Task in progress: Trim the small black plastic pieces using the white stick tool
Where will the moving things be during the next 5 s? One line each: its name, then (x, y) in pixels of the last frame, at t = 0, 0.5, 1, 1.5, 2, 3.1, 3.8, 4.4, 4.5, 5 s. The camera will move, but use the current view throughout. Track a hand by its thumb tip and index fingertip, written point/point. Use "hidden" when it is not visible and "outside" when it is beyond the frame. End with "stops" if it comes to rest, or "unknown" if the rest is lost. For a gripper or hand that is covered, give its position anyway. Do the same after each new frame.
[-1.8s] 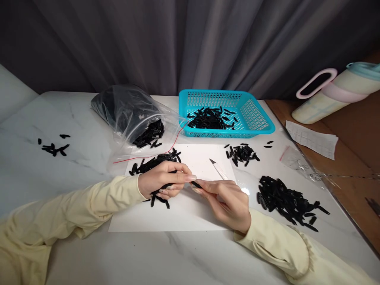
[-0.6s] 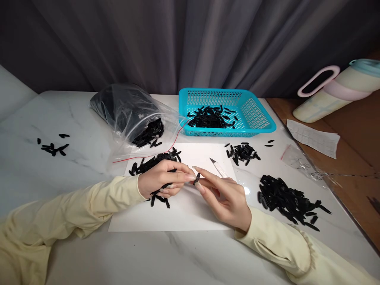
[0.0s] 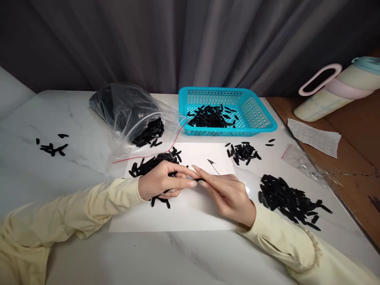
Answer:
white stick craft knife: (216, 169) (216, 169) (216, 169) (216, 169) (216, 169) (262, 176) (269, 182) hidden hidden hidden
small black plastic piece: (199, 180) (200, 183) (202, 192) (202, 192) (200, 192) (200, 196) (200, 194) (202, 184) stops
handful of black plastic pieces: (170, 181) (174, 181) (174, 193) (175, 192) (175, 190) (173, 191) (173, 191) (166, 182) stops
left hand: (196, 184)/(199, 181) (198, 189)/(201, 191) (196, 195)/(201, 193) (195, 196)/(205, 196) (196, 195)/(202, 197) (196, 197)/(204, 198) (196, 196)/(205, 195) (195, 187)/(204, 189) (196, 189)/(204, 191) (194, 187)/(198, 192)
right hand: (205, 184)/(194, 169) (209, 187)/(196, 175) (210, 196)/(197, 185) (212, 196)/(199, 186) (211, 198)/(202, 186) (243, 163)/(249, 169) (224, 187)/(222, 191) (218, 183)/(228, 189) (216, 183)/(232, 192) (217, 188)/(241, 206)

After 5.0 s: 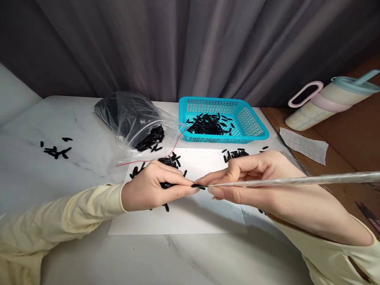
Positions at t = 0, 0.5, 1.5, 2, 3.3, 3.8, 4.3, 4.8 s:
white stick craft knife: (291, 181) (289, 178) (289, 188) (239, 233) (300, 194) (298, 197) stops
right hand: (213, 189)/(233, 203) (212, 188)/(227, 200) (209, 189)/(223, 205) (213, 195)/(203, 209) (209, 185)/(228, 201) (210, 186)/(222, 201) (210, 189)/(222, 203) (209, 187)/(219, 201)

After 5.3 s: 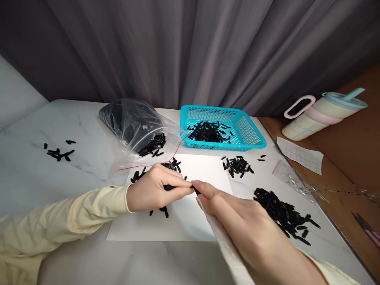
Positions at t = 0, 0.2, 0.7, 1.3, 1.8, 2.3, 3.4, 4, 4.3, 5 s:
white stick craft knife: (224, 242) (203, 243) (206, 235) (261, 231) (302, 172) (300, 168) (269, 216) (224, 225) stops
small black plastic piece: (195, 189) (191, 186) (189, 177) (195, 181) (199, 188) (199, 190) (200, 194) hidden hidden hidden
handful of black plastic pieces: (169, 187) (170, 182) (168, 179) (168, 182) (167, 182) (166, 183) (168, 189) (169, 177) (165, 174) (185, 192)
left hand: (192, 188)/(194, 199) (191, 183)/(191, 195) (191, 177)/(186, 187) (195, 183)/(194, 191) (192, 191)/(201, 192) (191, 193)/(201, 193) (193, 197)/(208, 193) (190, 177)/(196, 175) (185, 166)/(190, 170) (201, 174)/(207, 178)
right hand: (217, 203)/(200, 212) (206, 204)/(191, 202) (201, 191)/(190, 195) (208, 175)/(204, 181) (208, 185)/(235, 201) (210, 187)/(240, 199) (226, 192)/(222, 192) (207, 202)/(200, 193) (161, 203)/(165, 202) (193, 208)/(183, 198)

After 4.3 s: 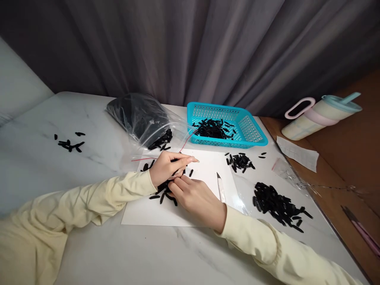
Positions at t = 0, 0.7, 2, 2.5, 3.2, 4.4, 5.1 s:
small black plastic piece: hidden (196, 184) (212, 188) (219, 187) (213, 185) (215, 189) (212, 191)
handful of black plastic pieces: (175, 166) (192, 184) (188, 183) (189, 185) (187, 186) (187, 187) (189, 189)
left hand: (194, 159)/(198, 164) (208, 168)/(213, 171) (205, 184)/(207, 183) (211, 184)/(205, 186) (210, 184)/(209, 186) (211, 187)/(207, 188) (213, 185)/(207, 194)
right hand: (171, 193)/(173, 192) (202, 197)/(192, 188) (216, 189)/(214, 194) (217, 189)/(221, 186) (219, 193)/(217, 194) (219, 194)/(216, 190) (224, 196)/(210, 188)

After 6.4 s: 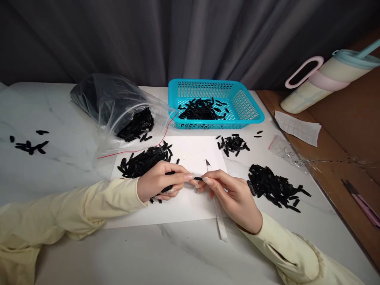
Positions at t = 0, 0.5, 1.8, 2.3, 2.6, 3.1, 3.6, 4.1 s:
small black plastic piece: (198, 178) (199, 176) (199, 178) (277, 180) hidden hidden hidden hidden
small black plastic piece: hidden hidden hidden hidden hidden (172, 185) (196, 181) (194, 184)
left hand: (193, 176)/(196, 186) (192, 176)/(193, 179) (194, 179)/(193, 181) (189, 160)/(187, 178) (188, 157)/(181, 173) (190, 163)/(183, 180) (193, 173)/(187, 183) (190, 178)/(193, 183)
right hand: (207, 179)/(202, 184) (206, 179)/(199, 176) (203, 180)/(196, 178) (288, 184)/(282, 183) (210, 195)/(203, 192) (170, 187)/(167, 187) (203, 184)/(201, 182) (200, 189)/(198, 180)

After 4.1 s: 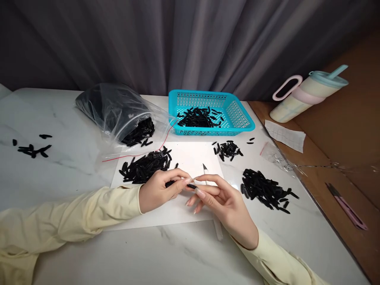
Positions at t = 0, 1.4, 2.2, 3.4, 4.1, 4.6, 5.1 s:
small black plastic piece: (192, 186) (197, 194) (199, 187) stops
handful of black plastic pieces: (170, 184) (160, 199) (166, 195) (165, 191) stops
left hand: (189, 181)/(191, 186) (192, 200)/(205, 191) (194, 183)/(201, 185) (193, 183)/(192, 191) (192, 184)/(197, 190) (193, 183)/(191, 194) (192, 185)/(196, 189)
right hand: (198, 189)/(196, 182) (195, 200)/(202, 193) (201, 193)/(202, 190) (201, 195)/(192, 186) (202, 194)/(196, 189) stops

